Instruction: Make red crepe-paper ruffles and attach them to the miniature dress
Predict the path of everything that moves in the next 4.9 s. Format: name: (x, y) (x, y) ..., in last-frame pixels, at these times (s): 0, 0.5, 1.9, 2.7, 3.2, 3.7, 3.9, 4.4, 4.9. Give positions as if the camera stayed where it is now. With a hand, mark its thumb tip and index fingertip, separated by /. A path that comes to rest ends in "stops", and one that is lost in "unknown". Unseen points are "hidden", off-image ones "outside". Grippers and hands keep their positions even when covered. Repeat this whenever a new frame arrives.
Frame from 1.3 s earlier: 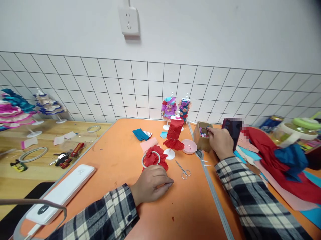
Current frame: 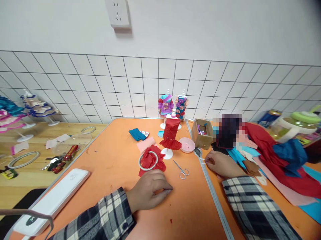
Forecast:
white double-sided tape strip: (205, 163) (183, 166) (170, 178) (167, 176) (167, 178) (168, 182) (168, 181) (168, 182) (170, 180)
left hand: (169, 190)/(173, 191) (172, 181)/(178, 181) (172, 181)/(172, 182) (166, 182)/(168, 182) (167, 181)/(168, 184) (167, 185)/(167, 187) (167, 184)/(167, 187) (167, 187)/(166, 189) (168, 185)/(169, 187)
right hand: (209, 162)/(206, 162) (189, 164)/(186, 165) (174, 175)/(172, 178) (171, 179)/(167, 180) (172, 179)/(168, 178) (173, 180)/(173, 182) (172, 178)/(172, 180) (173, 183)/(171, 184) (172, 178)/(173, 181)

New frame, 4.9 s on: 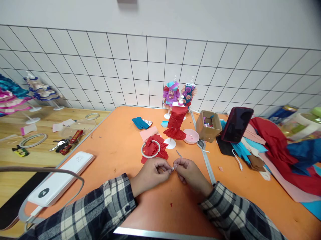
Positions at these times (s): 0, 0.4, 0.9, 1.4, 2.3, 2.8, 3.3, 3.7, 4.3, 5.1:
white double-sided tape strip: (173, 168) (175, 165) (173, 162) (172, 163) (171, 166) (169, 165) (170, 168) (171, 170) (175, 164) (205, 131)
left hand: (169, 173)/(170, 175) (169, 175)/(175, 176) (173, 170)/(174, 175) (170, 169)/(172, 173) (171, 169)/(172, 175) (169, 169)/(170, 171) (169, 172)/(168, 175) (168, 174)/(169, 176) (170, 173)/(170, 174) (168, 168)/(164, 169)
right hand: (173, 167)/(174, 169) (176, 162)/(176, 165) (175, 166)/(173, 168) (177, 165)/(175, 162) (174, 169)/(172, 169) (173, 169)/(169, 167) (173, 168)/(172, 170) (175, 172)/(173, 173) (180, 165)/(180, 166) (208, 133)/(208, 133)

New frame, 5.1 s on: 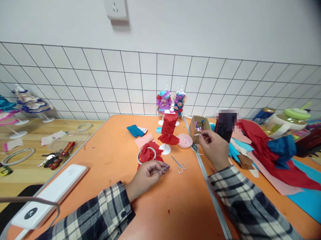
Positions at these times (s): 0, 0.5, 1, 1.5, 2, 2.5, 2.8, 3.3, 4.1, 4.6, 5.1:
white double-sided tape strip: (197, 135) (203, 124) hidden hidden hidden hidden hidden hidden hidden hidden hidden
left hand: (164, 173)/(160, 175) (161, 177)/(158, 178) (159, 179)/(159, 179) (164, 175)/(159, 176) (166, 176)/(162, 178) (161, 173)/(165, 168) (167, 173)/(165, 161) (167, 171)/(166, 167) (166, 169)/(167, 170) (165, 170)/(166, 168) (166, 172)/(166, 172)
right hand: (199, 137)/(199, 137) (206, 125)/(204, 124) (208, 128)/(199, 125) (172, 172)/(168, 162) (169, 172)/(166, 168) (173, 167)/(171, 168) (174, 166)/(172, 168) (172, 168)/(171, 170) (169, 170)/(166, 168) (201, 155)/(200, 157) (201, 155)/(199, 156)

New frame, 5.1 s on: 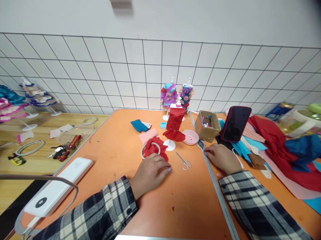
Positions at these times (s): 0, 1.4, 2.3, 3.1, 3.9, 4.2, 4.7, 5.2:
left hand: (171, 169)/(171, 168) (178, 180)/(179, 178) (173, 176)/(175, 175) (193, 195)/(189, 182) (189, 195)/(185, 186) (190, 196)/(186, 188) stops
right hand: (207, 152)/(205, 153) (209, 158)/(207, 158) (211, 155)/(204, 150) (212, 160)/(204, 157) (216, 169)/(206, 161) (211, 163)/(206, 161) (210, 164)/(198, 157) (215, 156)/(209, 147)

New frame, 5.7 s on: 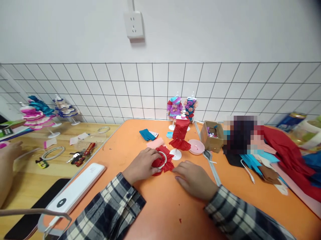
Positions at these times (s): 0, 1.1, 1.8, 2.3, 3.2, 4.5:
small red crepe-paper piece: (168, 167) (179, 176) (179, 172) (180, 170) (180, 173) (180, 176)
left hand: (161, 171)/(162, 162) (172, 176)/(174, 174) (179, 181)/(178, 183) stops
right hand: (180, 175)/(177, 173) (189, 180)/(181, 181) (183, 180)/(183, 183) stops

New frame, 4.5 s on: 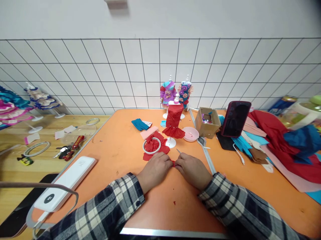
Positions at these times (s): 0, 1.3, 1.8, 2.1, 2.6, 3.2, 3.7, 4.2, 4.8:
white double-sided tape strip: (207, 147) (207, 147) (207, 147) (207, 147) (207, 147) (207, 147) (207, 147) (194, 155) (174, 165)
small red crepe-paper piece: (174, 163) (170, 167) (171, 167) (174, 167) (173, 164) (173, 167) (172, 162) (171, 160) (170, 158)
left hand: (173, 166)/(171, 168) (168, 162)/(166, 163) (176, 170)/(174, 165) (175, 166)/(173, 168) (171, 164)/(173, 166) (172, 166)/(173, 169) (172, 162)/(173, 165) (171, 162)/(171, 164) (169, 158)/(169, 161)
right hand: (176, 165)/(178, 168) (178, 166)/(178, 167) (177, 167)/(177, 167) (176, 166)/(177, 168) (176, 166)/(174, 165) (175, 167)/(175, 169) (211, 152)/(208, 153) (208, 150)/(207, 153) (175, 165)/(175, 166)

